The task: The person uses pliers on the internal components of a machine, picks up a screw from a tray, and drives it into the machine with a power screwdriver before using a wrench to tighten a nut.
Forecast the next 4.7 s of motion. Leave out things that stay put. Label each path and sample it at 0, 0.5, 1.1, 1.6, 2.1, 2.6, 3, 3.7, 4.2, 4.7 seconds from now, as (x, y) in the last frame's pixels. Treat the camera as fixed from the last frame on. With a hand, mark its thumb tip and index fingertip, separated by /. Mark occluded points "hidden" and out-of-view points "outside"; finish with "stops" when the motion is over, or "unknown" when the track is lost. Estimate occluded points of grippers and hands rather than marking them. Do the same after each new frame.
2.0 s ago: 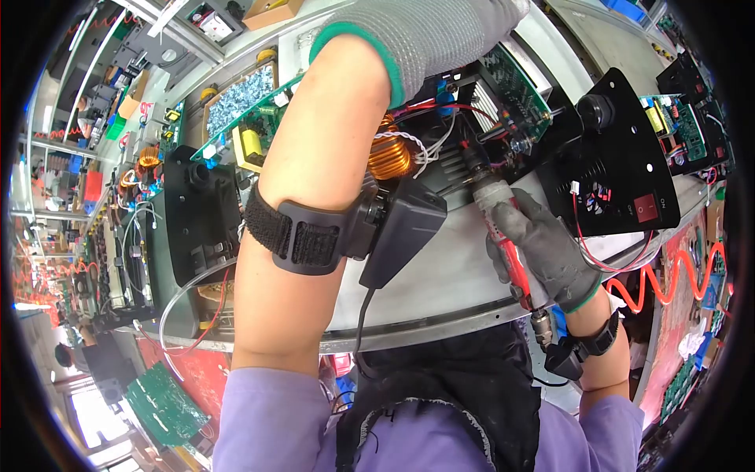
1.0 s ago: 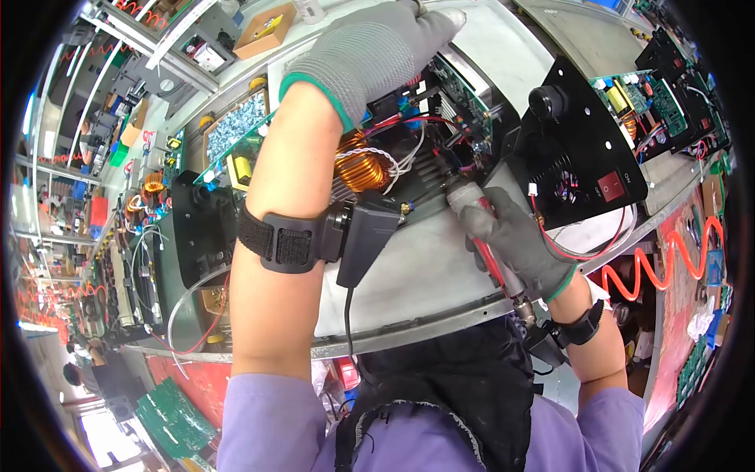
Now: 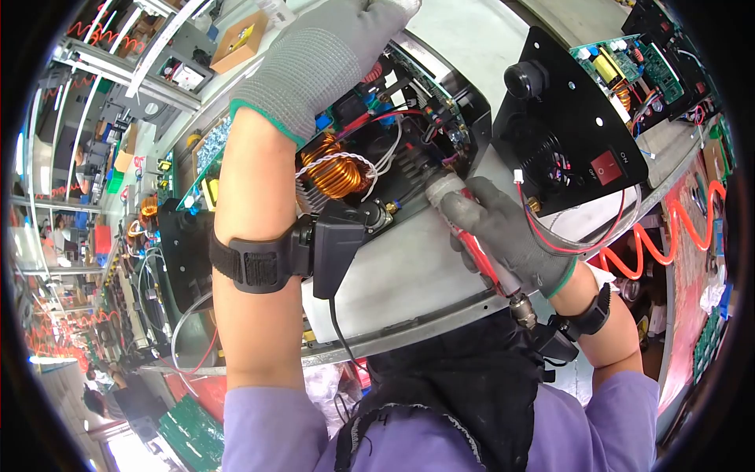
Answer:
red and silver power screwdriver: (460, 215) (448, 210) (465, 227) (462, 218) (492, 237) (462, 264) (425, 278) (425, 335) (514, 315) (530, 311)
small brass screw: hidden hidden hidden hidden hidden hidden hidden hidden (433, 276) (445, 257)
left hand: (401, 5)/(344, 21) (393, 5)/(348, 13) (392, 16)/(372, 20) (379, 23)/(372, 11) (433, 130)/(374, 97) (251, 311)/(234, 296) (229, 306)/(231, 296) (288, 334)/(302, 319) (427, 251)/(438, 261) (423, 220)/(442, 237)
right hand: (440, 203)/(449, 210) (442, 178)/(437, 212) (454, 202)/(448, 219) (438, 205)/(447, 216) (476, 235)/(475, 210) (474, 305)/(461, 248) (437, 315)/(421, 260) (432, 379)/(421, 312) (507, 361)/(516, 292) (519, 361)/(529, 285)

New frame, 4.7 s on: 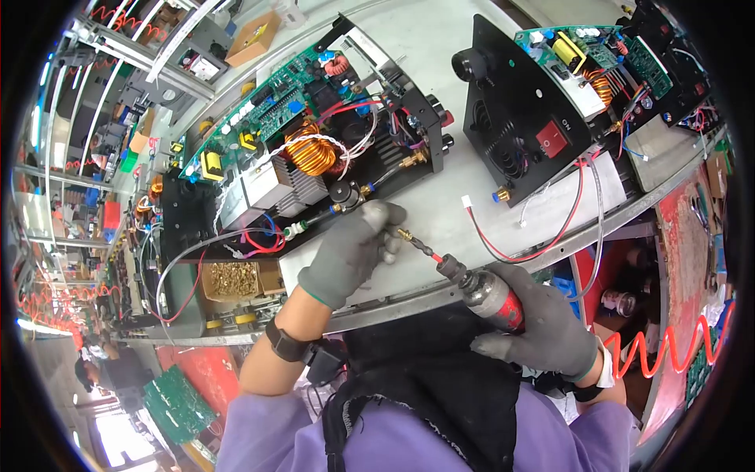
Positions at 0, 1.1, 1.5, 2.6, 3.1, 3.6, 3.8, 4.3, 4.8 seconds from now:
red and silver power screwdriver: (490, 297) (681, 265) (661, 176) (646, 138) (647, 136) (647, 136) (645, 131) (644, 129) (683, 145)
small brass screw: (405, 235) (696, 170) hidden hidden hidden hidden hidden hidden hidden
right hand: (475, 349)/(491, 271) (688, 304)/(667, 244) (659, 191)/(653, 173) (638, 152)/(643, 139) (640, 157)/(652, 133) (639, 154)/(655, 128) (639, 153)/(658, 124) (638, 150)/(658, 121) (672, 161)/(688, 132)

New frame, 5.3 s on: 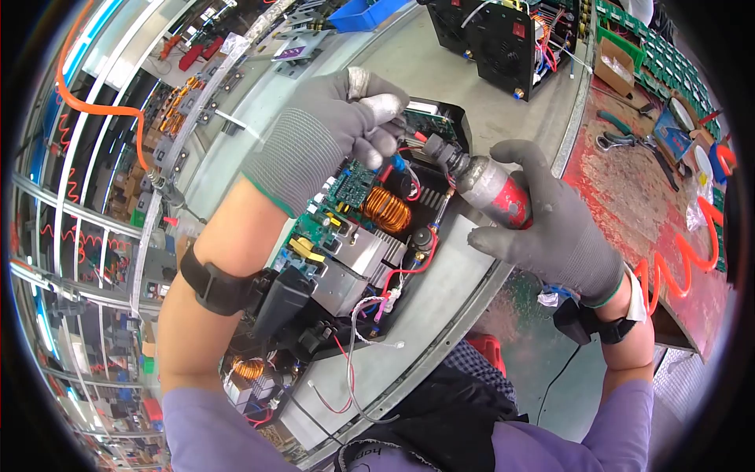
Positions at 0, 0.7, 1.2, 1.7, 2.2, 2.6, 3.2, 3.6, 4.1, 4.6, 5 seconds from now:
red and silver power screwdriver: (493, 191) (500, 207) (478, 199) (469, 196) (467, 194) (466, 192) (467, 194) (499, 211) (590, 201) (625, 191) (625, 191)
green-handled pliers: (616, 124) (616, 124) (616, 124) (616, 124) (616, 124) (616, 124) (616, 124) (616, 124) (616, 124) (612, 122) (602, 117)
open black machine with ribbon cable: (373, 227) (370, 228) hidden hidden hidden (366, 254) (366, 252) (373, 237) (350, 241) stops
small brass screw: (393, 123) (421, 167) hidden hidden hidden hidden hidden hidden hidden hidden hidden
left hand: (392, 100)/(399, 112) (355, 156)/(364, 153) unknown
right hand: (477, 239)/(499, 158) (492, 241)/(506, 196) (472, 233)/(491, 190) (473, 230)/(477, 181) (473, 225)/(477, 182) (472, 223)/(477, 180) (472, 224)/(479, 182) (504, 245)/(509, 189) (584, 222)/(599, 184) (619, 140)/(619, 124) (622, 137)/(613, 123)

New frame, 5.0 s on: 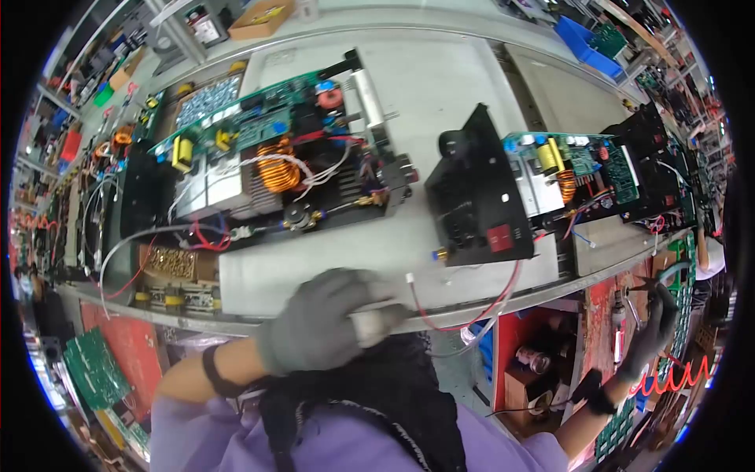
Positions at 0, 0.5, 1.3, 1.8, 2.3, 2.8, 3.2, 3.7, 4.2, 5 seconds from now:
green-handled pliers: (655, 284) (334, 373) (355, 239) (358, 247) (336, 224) (354, 321) (599, 332) (580, 244) (566, 234) (569, 234)
open black machine with ribbon cable: (554, 189) (554, 189) (554, 189) (554, 189) (554, 189) (554, 189) (554, 189) (554, 189) (531, 187) (531, 188)
left hand: (381, 334)/(400, 311) (349, 372)/(373, 334) (330, 235)/(333, 210) (329, 231)/(335, 207) (332, 223)/(330, 211) (362, 205)/(361, 198) (356, 207)/(347, 190) (399, 231)/(402, 173) (515, 225)/(486, 197) (517, 225)/(478, 204)
right hand: (657, 304)/(658, 294) (352, 437)/(350, 387) (371, 262)/(345, 246) (365, 264)/(332, 264) (351, 235)/(316, 203) (368, 358)/(355, 350) (600, 363)/(640, 319) (576, 251)/(588, 229) (566, 251)/(567, 236) (566, 254)/(575, 237)

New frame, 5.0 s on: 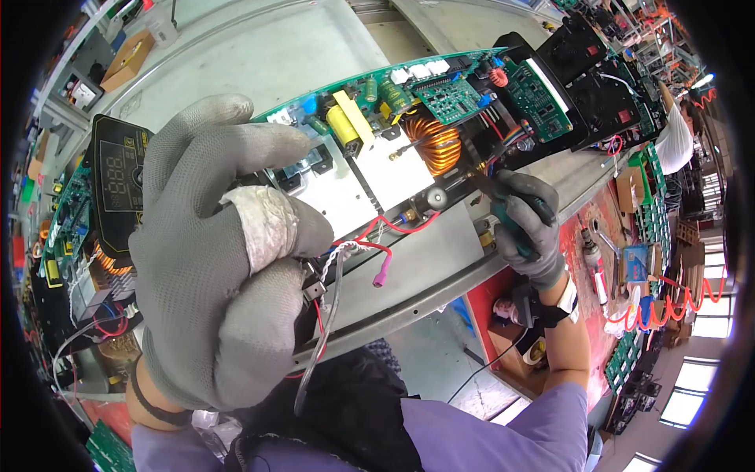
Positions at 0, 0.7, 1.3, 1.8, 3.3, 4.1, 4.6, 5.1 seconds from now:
green-handled pliers: (495, 195) (509, 196) (597, 210) stops
open black machine with ribbon cable: (403, 159) (409, 161) (406, 167) (406, 167) (406, 167) (397, 46) (231, 49) (253, 35)
left hand: (311, 280)/(281, 236) (302, 280)/(288, 222) (236, 373)/(202, 300) (181, 323)/(171, 300) (200, 360)/(172, 326) (200, 3)/(211, 3) (71, 49)/(81, 37) unknown
right hand: (501, 217)/(504, 199) (530, 209)/(510, 175) (536, 205)/(543, 183) (472, 177)/(473, 171) (559, 151)/(572, 134) (545, 24)/(536, 26) (323, 23)/(352, 5) (222, 266)/(209, 157)

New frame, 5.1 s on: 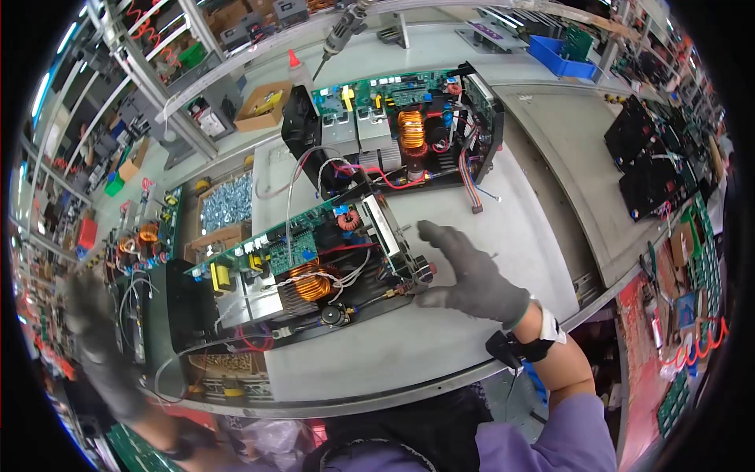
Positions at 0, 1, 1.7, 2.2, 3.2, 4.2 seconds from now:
steel wrench: (666, 299) (666, 299) (666, 299) (664, 297) (662, 294) (538, 292)
open black machine with twisted white wires: (295, 283) (381, 243) (408, 234) (408, 234) (408, 234) (462, 231)
left hand: (91, 305)/(82, 272) (258, 241)/(250, 219) (296, 353)/(281, 325) (302, 352)/(291, 328) (297, 352)/(277, 322) (455, 218)/(465, 166)
right hand: (419, 302)/(424, 222) (481, 275)/(507, 219) (492, 311)/(517, 276) (514, 304)/(538, 272) (665, 292)/(665, 291) (553, 282)/(542, 276)

